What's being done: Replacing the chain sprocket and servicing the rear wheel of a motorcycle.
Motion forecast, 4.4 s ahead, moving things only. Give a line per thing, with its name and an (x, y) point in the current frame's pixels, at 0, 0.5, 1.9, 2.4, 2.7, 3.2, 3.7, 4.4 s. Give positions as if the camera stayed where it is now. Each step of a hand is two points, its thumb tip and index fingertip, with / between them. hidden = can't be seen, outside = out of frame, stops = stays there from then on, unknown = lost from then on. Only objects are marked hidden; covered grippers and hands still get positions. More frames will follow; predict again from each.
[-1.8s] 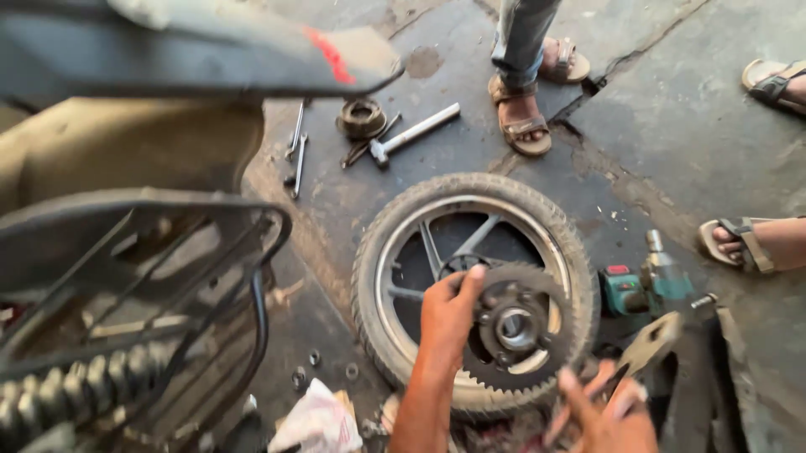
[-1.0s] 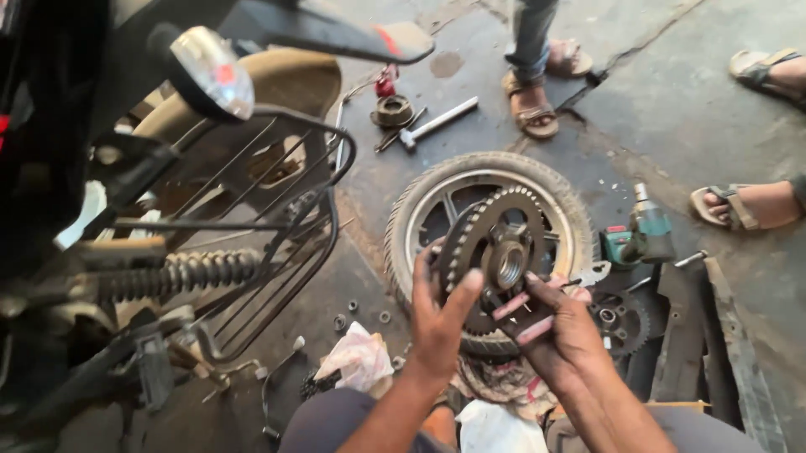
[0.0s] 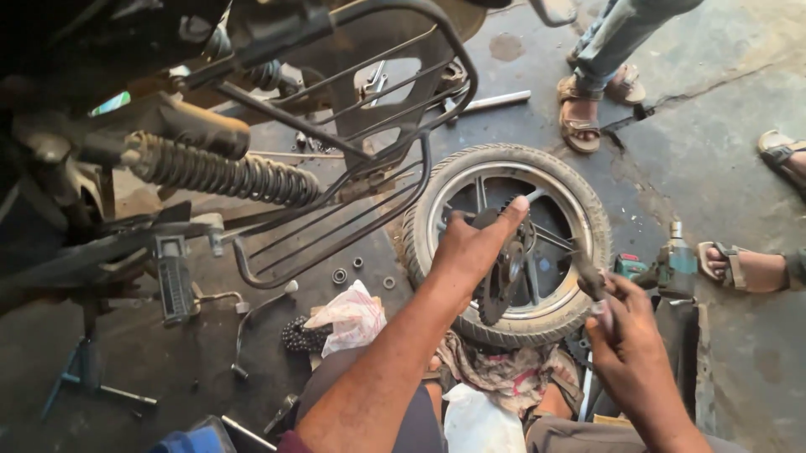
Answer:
rear sprocket with hub carrier: (504, 262) (489, 268) (520, 301) (532, 299) (507, 284) (514, 294) (511, 296) (508, 296)
pliers with pink handles: (596, 292) (553, 288) (586, 299) (573, 357) (658, 337) (590, 317) (578, 306) (577, 301)
left hand: (523, 206)/(484, 219) (520, 221)/(452, 232) (545, 251)/(467, 252) (564, 251)/(524, 243) (529, 231)/(492, 231) (547, 244)/(497, 234) (549, 246)/(480, 238) (545, 245)/(468, 239)
right hand: (593, 322)/(595, 294) (547, 327)/(551, 280) (609, 329)/(608, 274) (593, 356)/(589, 317) (634, 363)/(632, 354) (609, 360)/(599, 292) (607, 352)/(583, 280) (605, 334)/(600, 271)

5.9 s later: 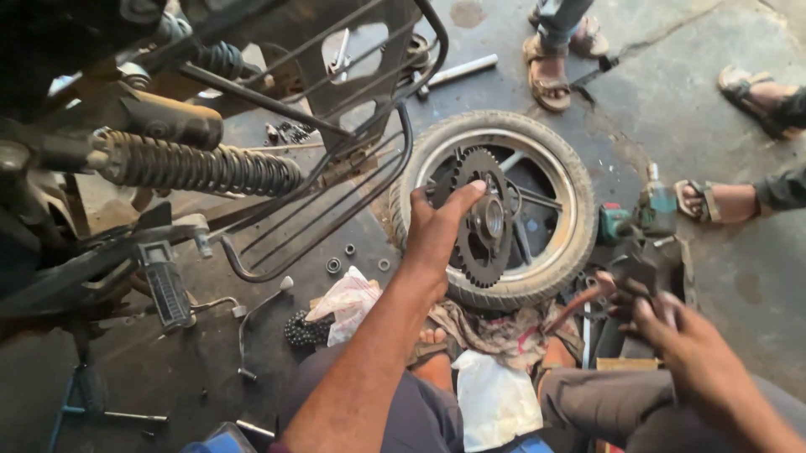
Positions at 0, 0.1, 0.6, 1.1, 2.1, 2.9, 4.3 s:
rear sprocket with hub carrier: (480, 216) (485, 213) (521, 205) (551, 247) (542, 300) (485, 210) (491, 229)
pliers with pink handles: (623, 289) (651, 302) (638, 290) (627, 277) (676, 255) (500, 326) (506, 322)
left hand: (480, 187)/(454, 183) (472, 189)/(455, 178) (482, 217)/(475, 163) (516, 253)/(513, 202) (548, 252)/(525, 259) (509, 218)/(449, 184) (524, 240)/(467, 205)
right hand: (636, 315)/(624, 310) (660, 328)/(638, 307) (656, 298)/(619, 275) (592, 290)/(601, 288) (636, 261)/(641, 243) (527, 391)/(510, 339) (517, 357)/(509, 341)

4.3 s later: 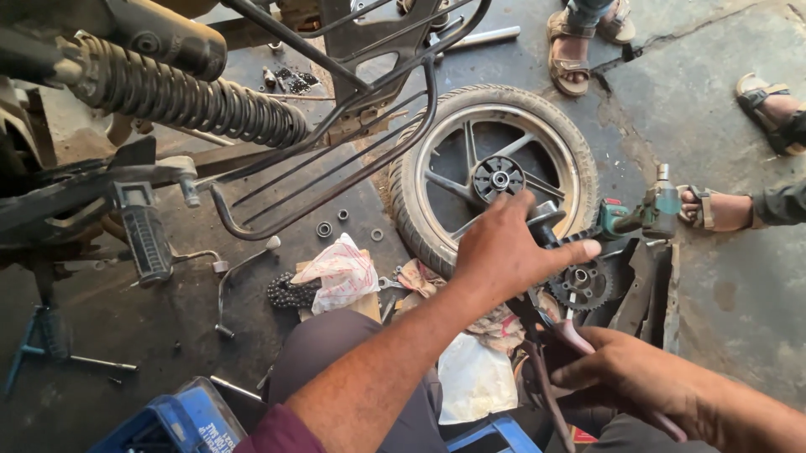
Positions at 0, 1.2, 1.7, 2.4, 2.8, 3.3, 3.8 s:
rear sprocket with hub carrier: (552, 233) (562, 220) (536, 203) (544, 213) (545, 215) (544, 217) (551, 216)
pliers with pink handles: (544, 333) (540, 342) (544, 354) (547, 330) stops
left hand: (594, 254)/(524, 201) (606, 234)/(540, 211) (579, 212)/(506, 186) (588, 233)/(508, 179) (592, 237)/(515, 181) (593, 241)/(522, 201) (601, 244)/(536, 201)
right hand: (554, 373)/(541, 352) (519, 378)/(513, 366) (558, 408)/(552, 378) (584, 384)/(568, 356) (584, 377)/(567, 356) (579, 377)/(562, 359) (567, 405)/(540, 377)

